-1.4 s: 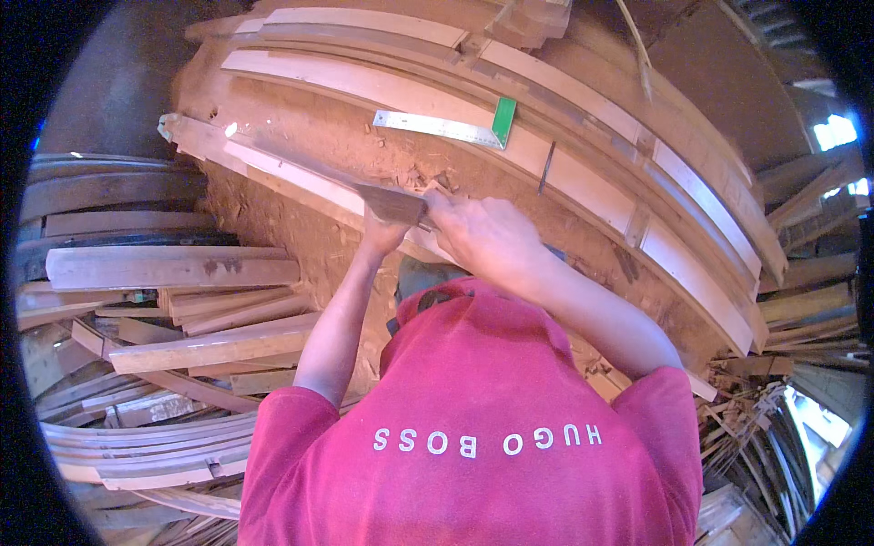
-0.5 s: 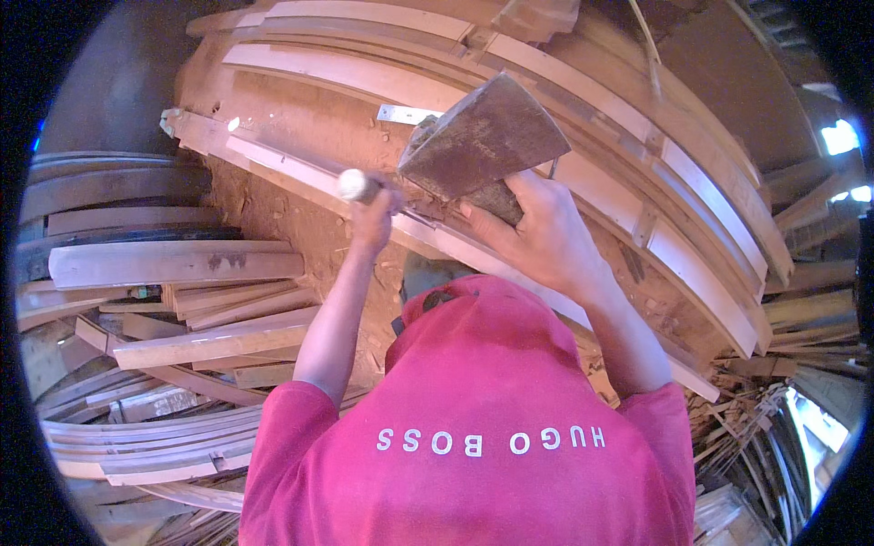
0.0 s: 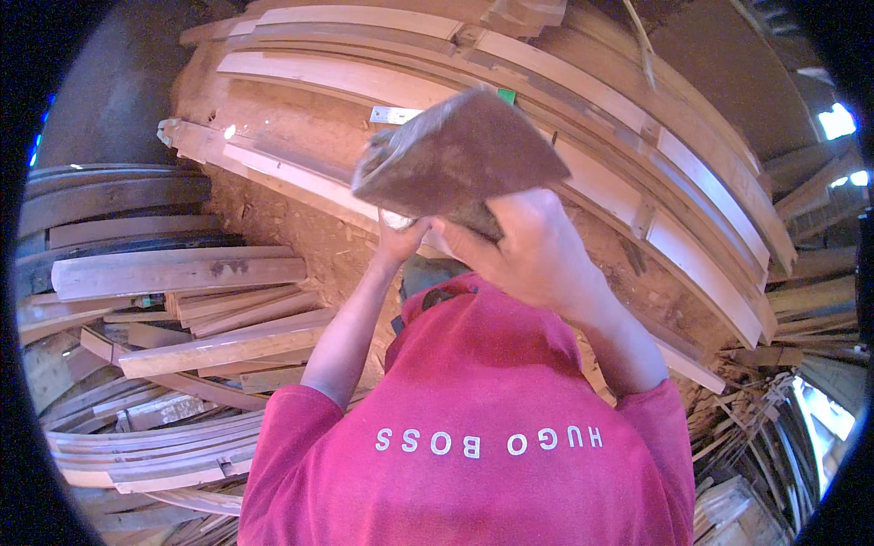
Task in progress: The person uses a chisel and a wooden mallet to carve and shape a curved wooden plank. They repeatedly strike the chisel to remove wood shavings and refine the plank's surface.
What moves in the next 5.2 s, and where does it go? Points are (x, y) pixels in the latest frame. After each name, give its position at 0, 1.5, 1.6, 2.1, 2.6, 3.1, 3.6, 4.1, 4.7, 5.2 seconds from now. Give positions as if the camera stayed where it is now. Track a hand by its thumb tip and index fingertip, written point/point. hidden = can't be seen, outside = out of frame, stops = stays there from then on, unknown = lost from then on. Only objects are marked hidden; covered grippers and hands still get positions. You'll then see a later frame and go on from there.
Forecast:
wooden-handled chisel: (397, 220) (359, 194) (374, 192) (411, 184) (413, 182) (424, 186) (417, 188) (421, 191) (437, 209) (464, 207)
hatchet-shaped mallet with dark handle: (462, 171) (522, 204) (523, 206) (551, 208) (558, 222) (555, 224) (550, 222) (534, 217) (555, 215) (573, 196)
left hand: (427, 215)/(418, 192) (385, 185)/(376, 181) (402, 188)/(389, 180) (439, 185)/(430, 189) (441, 183)/(432, 184) (448, 190)/(440, 188) (444, 191)/(433, 187) (448, 196)/(437, 189) (463, 218)/(443, 194) (475, 210)/(456, 198)
right hand: (444, 228)/(454, 191) (512, 244)/(527, 230) (512, 246)/(526, 232) (530, 245)/(541, 239) (534, 258)/(545, 255) (532, 262)/(543, 254) (528, 260)/(540, 251) (517, 260)/(528, 244) (520, 255)/(534, 244) (545, 230)/(559, 222)

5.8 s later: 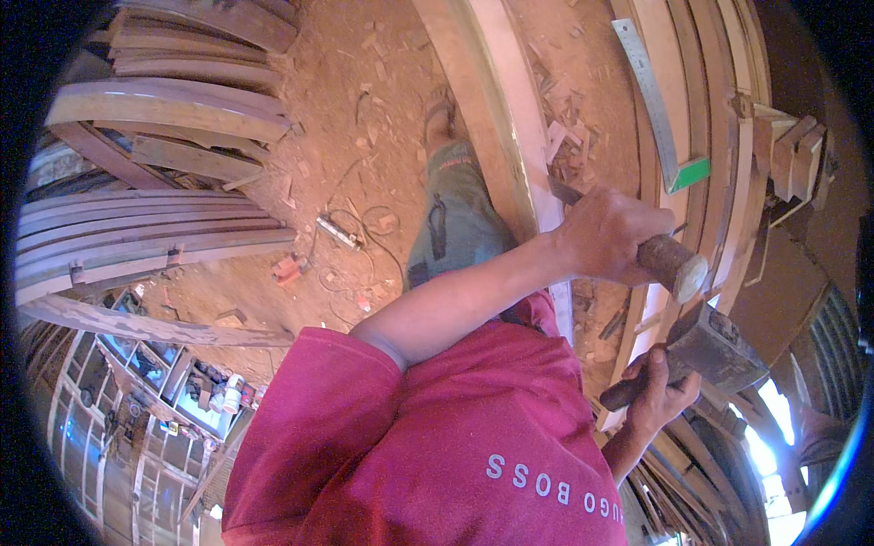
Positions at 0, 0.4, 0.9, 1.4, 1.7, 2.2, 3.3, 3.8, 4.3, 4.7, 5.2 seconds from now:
wooden-handled chisel: (650, 253) (647, 261) (646, 265) (641, 264) (643, 263) (644, 257) (648, 234) (650, 209) (651, 227) stops
hatchet-shaped mallet with dark handle: (703, 354) (703, 354) (718, 380) (718, 361) (719, 349) (728, 357) (730, 348) (729, 342) (734, 337) (731, 335) (746, 349)
left hand: (657, 274)/(653, 242) (656, 281)/(645, 248) (652, 284)/(640, 253) (642, 282)/(642, 252) (645, 276)/(644, 249) (645, 286)/(649, 246) (641, 255)/(651, 224) (663, 238)/(664, 200) (655, 247)/(654, 218) stops
right hand: (660, 348)/(670, 349) (653, 348)/(675, 345) (674, 363)/(682, 361) (668, 356)/(689, 348) (673, 349)/(689, 339) (678, 345)/(692, 341) (677, 342)/(693, 337) (676, 340)/(691, 335) (684, 331)/(692, 330) (682, 330)/(691, 330) (696, 337)/(710, 332)

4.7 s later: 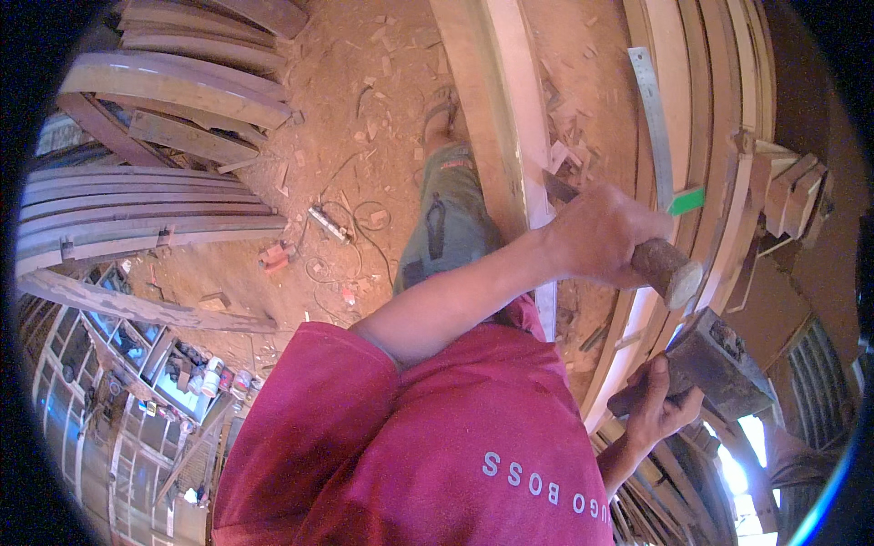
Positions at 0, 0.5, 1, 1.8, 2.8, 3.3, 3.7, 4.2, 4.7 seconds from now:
wooden-handled chisel: (647, 255) (646, 257) (644, 252) (642, 274) (649, 269) (647, 268) (645, 268) (657, 256) (647, 269)
hatchet-shaped mallet with dark handle: (707, 366) (721, 381) (717, 343) (728, 377) (721, 369) (720, 367) (721, 369) (730, 372) (721, 371)
left hand: (649, 275)/(649, 248) (644, 276)/(647, 249) (642, 270)/(643, 245) (640, 296)/(644, 264) (653, 282)/(645, 259) (651, 283)/(645, 258) (637, 287)/(645, 257) (651, 274)/(659, 250) (644, 284)/(646, 258)
right hand: (661, 357)/(670, 357) (674, 365)/(688, 361) (669, 349)/(682, 347) (684, 365)/(695, 364) (678, 360)/(687, 358) (673, 360)/(680, 360) (676, 360)/(686, 359) (681, 362)/(696, 358) (672, 361)/(686, 356)

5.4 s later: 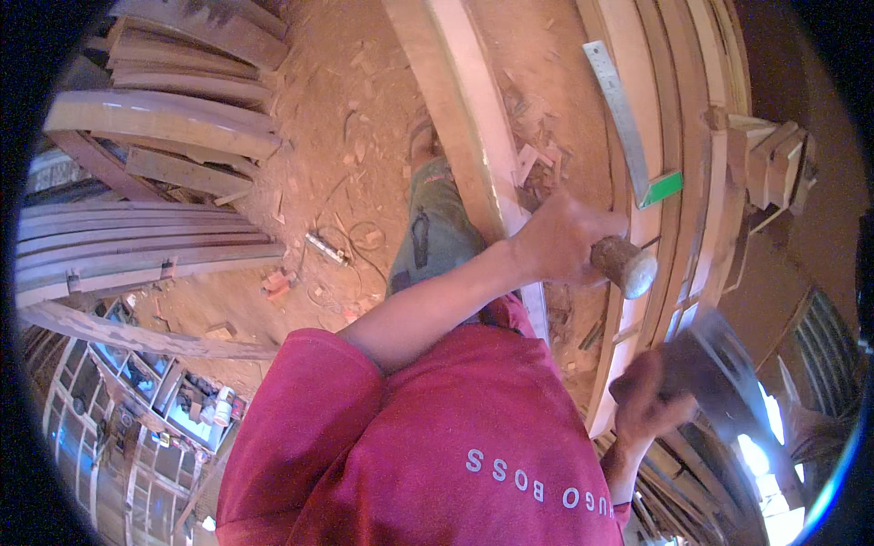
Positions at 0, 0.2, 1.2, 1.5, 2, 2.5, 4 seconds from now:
wooden-handled chisel: (608, 254) (597, 247) (576, 153) (569, 153) (570, 159) (563, 155) (525, 166)
hatchet-shaped mallet with dark handle: (705, 373) (691, 339) (677, 320) (679, 320) (678, 323) (716, 336) (671, 274)
left hand: (603, 272)/(607, 242) (599, 266)/(604, 236) (592, 173)/(590, 168) (587, 174)/(585, 170) (585, 179)/(583, 177) (584, 181)/(585, 167) (556, 185)/(568, 153)
right hand: (650, 348)/(667, 333) (649, 342)/(673, 319) (639, 350)/(652, 329) (643, 355)/(644, 343) (642, 359)/(642, 348) (677, 374)/(688, 345) (640, 324)/(657, 300)

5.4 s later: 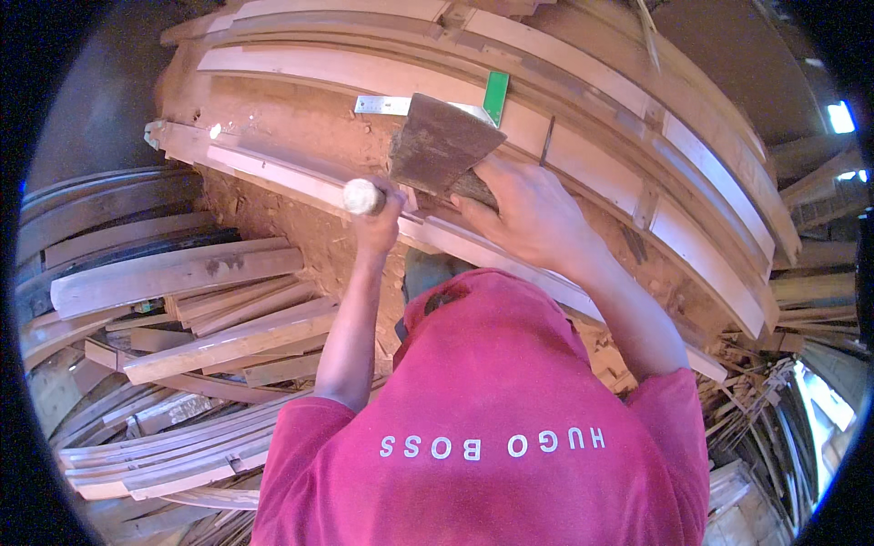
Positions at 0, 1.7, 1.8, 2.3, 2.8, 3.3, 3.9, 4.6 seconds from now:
wooden-handled chisel: (371, 199) (368, 200) (373, 206) (363, 197) (352, 188) hidden hidden hidden
hatchet-shaped mallet with dark handle: (445, 153) (470, 164) (456, 163) (390, 211) (419, 152) (373, 200) (376, 211) (461, 165)
left hand: (392, 195)/(385, 195) (391, 188)/(384, 193) (397, 196)/(389, 201) (407, 207)/(399, 194) (383, 179)/(372, 165) (390, 198)/(386, 194) (398, 205)/(390, 196) (387, 195)/(383, 195)
right hand: (459, 206)/(472, 179) (478, 211)/(494, 195) (470, 210)/(486, 192) (419, 229)/(421, 195) (443, 198)/(452, 169) (421, 219)/(416, 183) (427, 220)/(420, 198) (470, 212)/(489, 197)

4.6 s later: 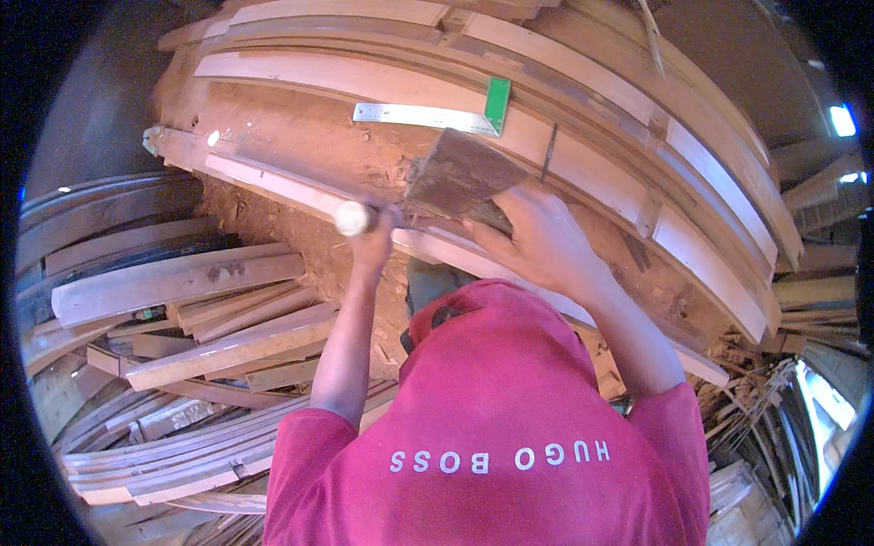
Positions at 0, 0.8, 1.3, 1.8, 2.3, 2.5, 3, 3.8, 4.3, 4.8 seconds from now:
wooden-handled chisel: hidden hidden (402, 229) (366, 207) (374, 246) (376, 224) (373, 231) (339, 220) (307, 257) (299, 298)
hatchet-shaped mallet with dark handle: (463, 182) (393, 227) (411, 244) (475, 178) (402, 218) (396, 232) (422, 186) (450, 161) (564, 245) (562, 298)
left hand: (388, 207)/(383, 208) (425, 230)/(411, 220) (433, 231)/(423, 231) (388, 197)/(382, 199) (412, 222)/(400, 227) (413, 225)/(406, 229) (403, 218)/(389, 201) (367, 203)/(360, 204) (325, 228)/(318, 243) (321, 270)/(313, 286)
right hand: (473, 231)/(492, 214) (421, 253)/(410, 201) (452, 255)/(446, 226) (473, 228)/(497, 219) (448, 243)/(442, 212) (448, 248)/(439, 217) (453, 224)/(446, 180) (458, 209)/(479, 194) (553, 279)/(563, 271) (545, 327)/(558, 320)

